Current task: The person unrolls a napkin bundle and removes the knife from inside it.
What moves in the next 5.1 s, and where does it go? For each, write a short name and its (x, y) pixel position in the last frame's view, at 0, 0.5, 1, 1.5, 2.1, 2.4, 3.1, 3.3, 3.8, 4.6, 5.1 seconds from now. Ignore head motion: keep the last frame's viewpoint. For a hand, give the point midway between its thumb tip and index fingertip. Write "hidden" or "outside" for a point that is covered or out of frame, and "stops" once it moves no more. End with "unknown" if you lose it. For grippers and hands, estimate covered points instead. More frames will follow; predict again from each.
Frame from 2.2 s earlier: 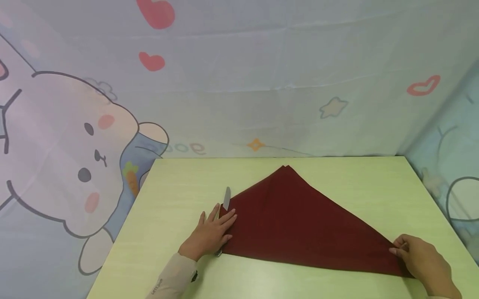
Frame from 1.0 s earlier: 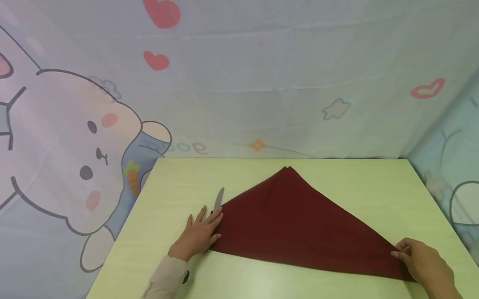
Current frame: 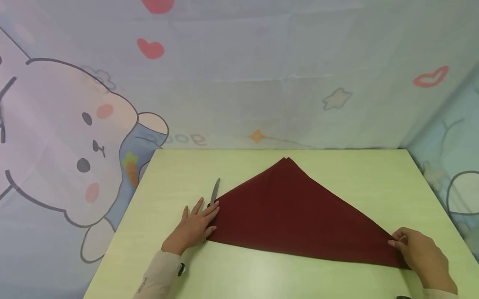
silver table knife: (210, 209) (207, 210) (204, 209) (204, 209) (203, 209) (202, 210) (199, 208) (198, 209) (194, 208) stops

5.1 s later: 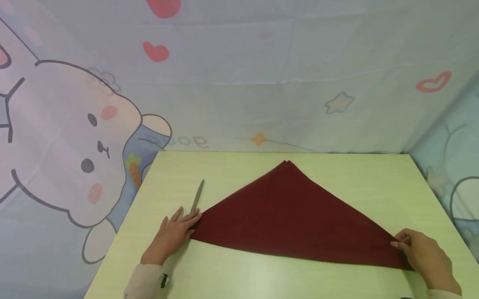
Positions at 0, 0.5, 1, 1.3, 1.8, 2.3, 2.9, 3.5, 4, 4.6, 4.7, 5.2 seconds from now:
silver table knife: (193, 210) (191, 210) (183, 210) (183, 210) (183, 211) (182, 212) (183, 211) (184, 211) (186, 210) (182, 207) (181, 204) (192, 197)
left hand: (198, 218) (196, 217) (187, 217) (188, 217) (188, 212) (182, 207) (183, 213) (187, 215) (186, 216) (183, 207) (183, 205) (194, 197)
right hand: (381, 239) (381, 239) (381, 239) (381, 238) (382, 238) (385, 240) (387, 240) stops

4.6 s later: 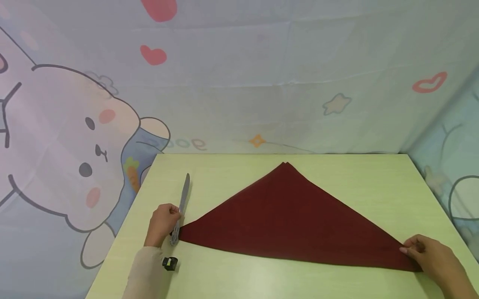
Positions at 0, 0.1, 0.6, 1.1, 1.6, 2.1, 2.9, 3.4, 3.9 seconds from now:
silver table knife: (181, 209) (180, 207) (191, 200) (208, 197) (226, 193) (246, 190) (279, 187) (299, 184) (314, 188)
left hand: (182, 210) (182, 207) (193, 199) (210, 197) (226, 193) (245, 190) (277, 186) (296, 183) (309, 187)

